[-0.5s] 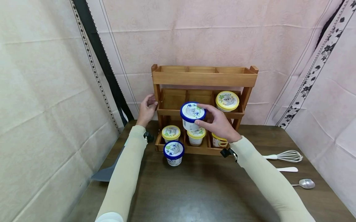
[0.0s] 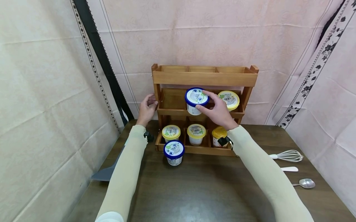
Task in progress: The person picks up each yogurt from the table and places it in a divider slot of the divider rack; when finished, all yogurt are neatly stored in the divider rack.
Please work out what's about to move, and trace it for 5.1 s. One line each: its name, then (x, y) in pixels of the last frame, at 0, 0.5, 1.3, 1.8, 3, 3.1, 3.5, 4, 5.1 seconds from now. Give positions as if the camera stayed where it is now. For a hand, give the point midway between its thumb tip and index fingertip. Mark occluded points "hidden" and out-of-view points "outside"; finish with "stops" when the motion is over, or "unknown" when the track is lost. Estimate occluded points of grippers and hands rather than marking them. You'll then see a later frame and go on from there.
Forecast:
white yogurt cup with blue lid: (174, 153) (174, 153) (174, 153) (174, 153) (174, 153) (174, 153) (174, 153) (172, 154) (169, 132)
right hand: (198, 99) (198, 94) (197, 100) (200, 103) (181, 140) (180, 142) (176, 149) (174, 153) (171, 131)

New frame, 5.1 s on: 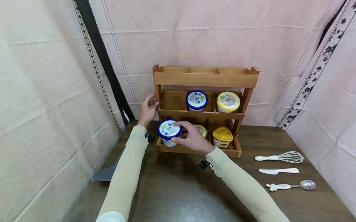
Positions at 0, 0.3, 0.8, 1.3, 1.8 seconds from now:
white yogurt cup with blue lid: (170, 133) (170, 124) (170, 107) (169, 99) (167, 97)
right hand: (172, 131) (171, 123) (172, 105) (169, 96) (167, 98)

